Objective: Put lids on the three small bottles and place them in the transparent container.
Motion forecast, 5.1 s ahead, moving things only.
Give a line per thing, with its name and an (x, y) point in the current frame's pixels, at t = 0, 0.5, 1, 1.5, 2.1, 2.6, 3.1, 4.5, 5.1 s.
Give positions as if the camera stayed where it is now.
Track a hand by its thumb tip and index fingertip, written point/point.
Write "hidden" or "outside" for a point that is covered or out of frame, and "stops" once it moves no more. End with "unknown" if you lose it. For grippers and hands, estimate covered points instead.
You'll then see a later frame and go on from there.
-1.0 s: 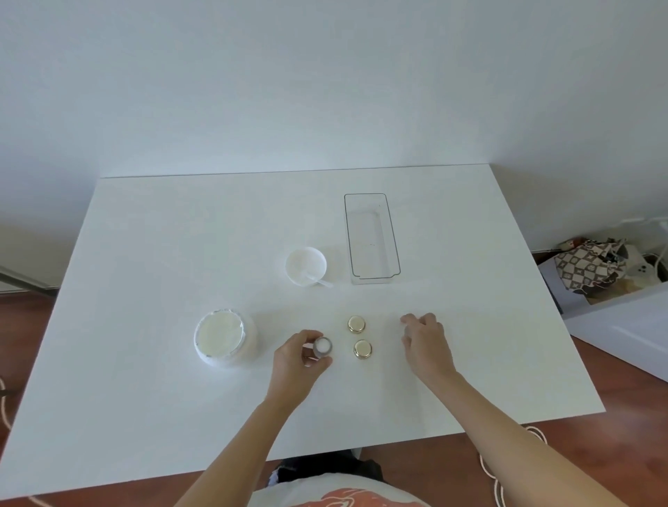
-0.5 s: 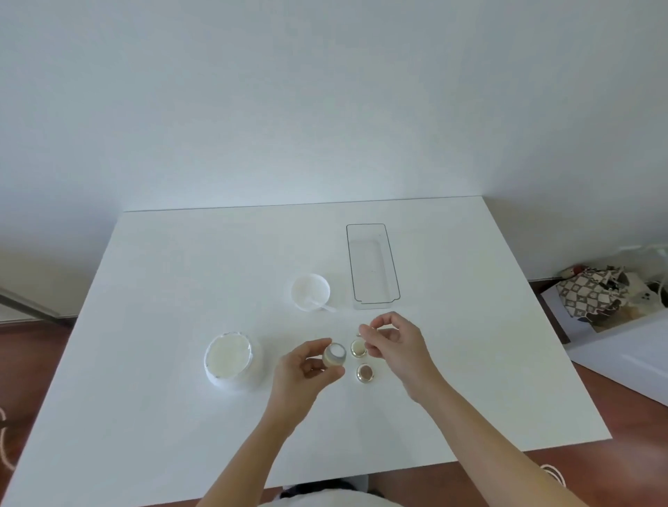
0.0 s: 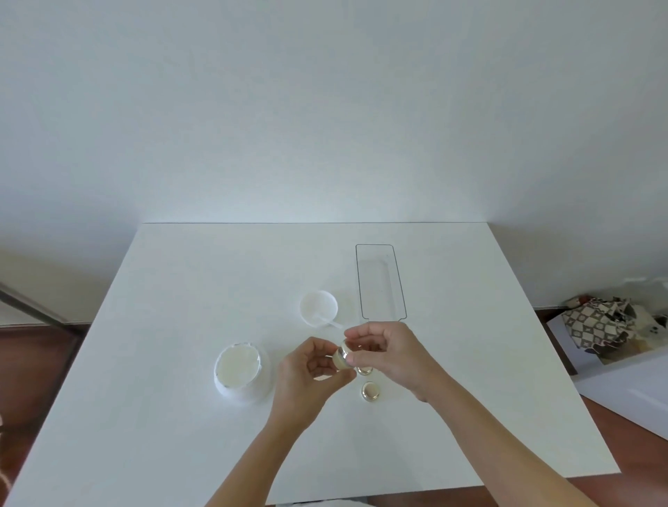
small glass bottle: (340, 359) (339, 354) (340, 357) (345, 358) (355, 357) (380, 358) (398, 308) (387, 310) (387, 310)
gold bottle lid: (348, 352) (345, 350) (345, 353) (350, 354) (361, 354) (386, 355) (403, 307) (388, 308) (388, 308)
small gold-capped bottle: (364, 369) (364, 369) (364, 369) (364, 369) (364, 369) (364, 369) (364, 369) (370, 299) (373, 309)
left hand: (351, 375)/(339, 359) (350, 369)/(335, 351) (351, 371)/(337, 354) (358, 373)/(343, 354) (369, 372)/(355, 355) (390, 375)/(380, 352) (341, 371)/(368, 350) (369, 309)/(375, 291) (366, 310)/(371, 306)
right hand: (344, 361)/(344, 338) (340, 339)/(350, 336) (347, 352)/(346, 337) (350, 353)/(351, 347) (358, 353)/(365, 353) (385, 352)/(390, 357) (403, 312)/(404, 307) (398, 305)/(392, 300) (363, 402)/(366, 371)

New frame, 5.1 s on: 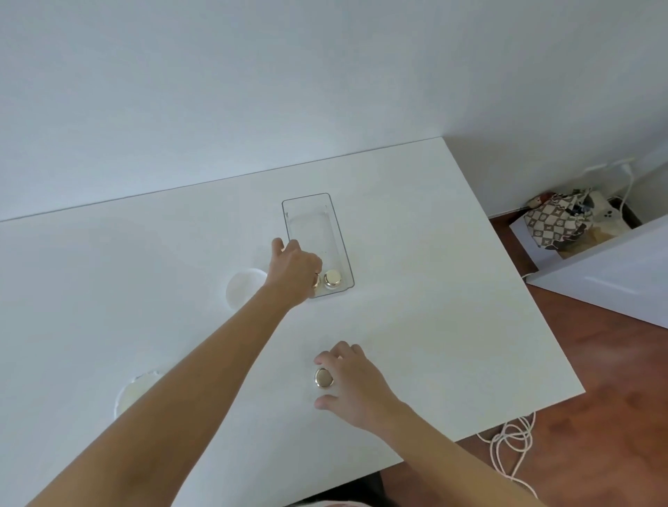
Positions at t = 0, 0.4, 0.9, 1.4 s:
small gold-capped bottle: (324, 378) (325, 381) (343, 262) (326, 257)
left hand: (308, 283)/(314, 274) (318, 281)/(315, 272) (304, 288)/(298, 263) (308, 286)/(299, 262)
right hand: (316, 397)/(316, 357) (340, 381)/(321, 368) (346, 270)/(342, 254) (346, 252)/(332, 251)

